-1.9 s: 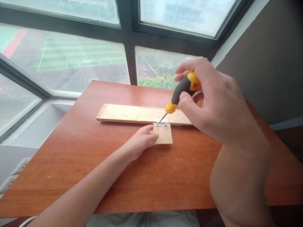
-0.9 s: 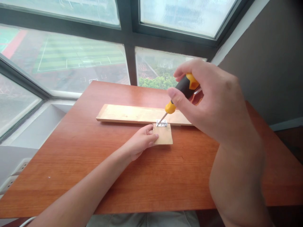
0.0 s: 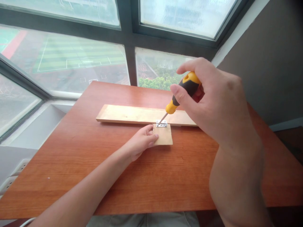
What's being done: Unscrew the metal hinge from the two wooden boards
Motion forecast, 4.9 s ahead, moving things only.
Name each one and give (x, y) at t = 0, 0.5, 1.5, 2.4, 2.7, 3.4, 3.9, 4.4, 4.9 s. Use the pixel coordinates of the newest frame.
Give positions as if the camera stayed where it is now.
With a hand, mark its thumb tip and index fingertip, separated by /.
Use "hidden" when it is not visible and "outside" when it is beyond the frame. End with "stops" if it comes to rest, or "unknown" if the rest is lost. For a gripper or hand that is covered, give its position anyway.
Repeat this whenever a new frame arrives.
right hand: (179, 89)/(177, 77) (186, 93)/(177, 79) (176, 93)/(173, 76) (180, 90)/(178, 79) (176, 91)/(177, 79) (187, 100)/(178, 69) (178, 91)/(179, 77) (181, 89)/(180, 72) (181, 91)/(176, 73)

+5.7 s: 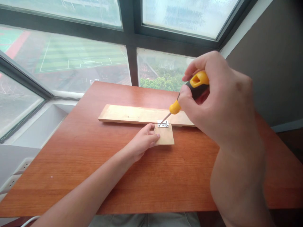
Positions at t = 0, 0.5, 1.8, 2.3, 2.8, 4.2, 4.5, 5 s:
yellow and black screwdriver: (183, 96) (183, 95) (189, 95) (189, 95) (187, 95) (190, 90) (202, 99) (218, 140)
right hand: (186, 89)/(185, 79) (183, 88)/(183, 73) (188, 90)/(189, 75) (187, 88)/(188, 75) (188, 91)/(186, 78) (192, 87)/(191, 63) (201, 93)/(188, 76) (156, 119)/(161, 122)

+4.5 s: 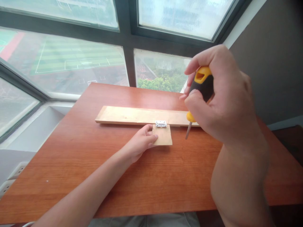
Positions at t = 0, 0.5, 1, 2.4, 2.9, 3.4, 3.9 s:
yellow and black screwdriver: (196, 100) (214, 139) (206, 131) (185, 123) (219, 106) (196, 96) (191, 98)
right hand: (195, 94)/(182, 77) (153, 120)/(159, 122) (161, 125)/(158, 127) (179, 122)/(174, 119) (212, 80)/(210, 76) (213, 63)/(207, 60) (193, 72)/(190, 62)

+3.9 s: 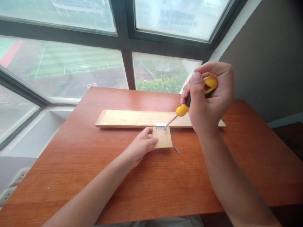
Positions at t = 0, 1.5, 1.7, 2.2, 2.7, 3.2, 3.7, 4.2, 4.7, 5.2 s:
yellow and black screwdriver: (190, 101) (181, 103) (181, 101) (184, 102) (185, 104) stops
right hand: (191, 76)/(188, 66) (191, 97)/(181, 70) (178, 96)/(179, 78) (188, 95)/(183, 80) (190, 100)/(181, 86) (189, 98)/(184, 85) (188, 98)/(183, 83) (188, 102)/(185, 87) (182, 97)/(187, 89) (190, 97)/(186, 86)

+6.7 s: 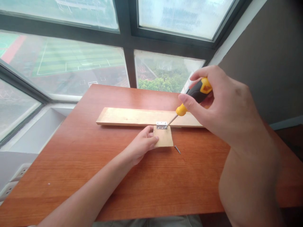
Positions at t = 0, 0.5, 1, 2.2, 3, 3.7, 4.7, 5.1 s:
yellow and black screwdriver: (188, 102) (192, 103) (192, 104) (193, 103) (193, 104) (192, 103) (193, 103) (195, 105)
right hand: (187, 97)/(190, 83) (195, 90)/(195, 87) (198, 98)/(192, 87) (196, 91)/(193, 82) (195, 95)/(194, 82) (197, 97)/(195, 89) (197, 93)/(199, 90) (196, 93)/(199, 90)

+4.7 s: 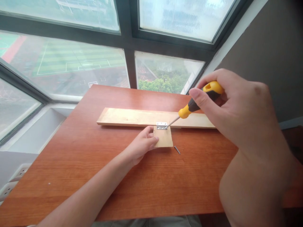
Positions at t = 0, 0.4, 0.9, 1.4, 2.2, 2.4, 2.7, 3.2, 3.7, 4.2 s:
yellow and black screwdriver: (193, 104) (195, 105) (198, 106) (199, 105) (199, 105) (200, 106) (202, 106) (200, 105) (201, 106) (202, 105)
right hand: (197, 94)/(199, 91) (196, 94)/(200, 91) (201, 94)/(202, 88) (202, 92)/(204, 86) (206, 100)/(204, 84) (207, 89)/(207, 83) (206, 102)/(205, 83) (206, 107)/(202, 85) (209, 103)/(205, 91) (206, 100)/(205, 85)

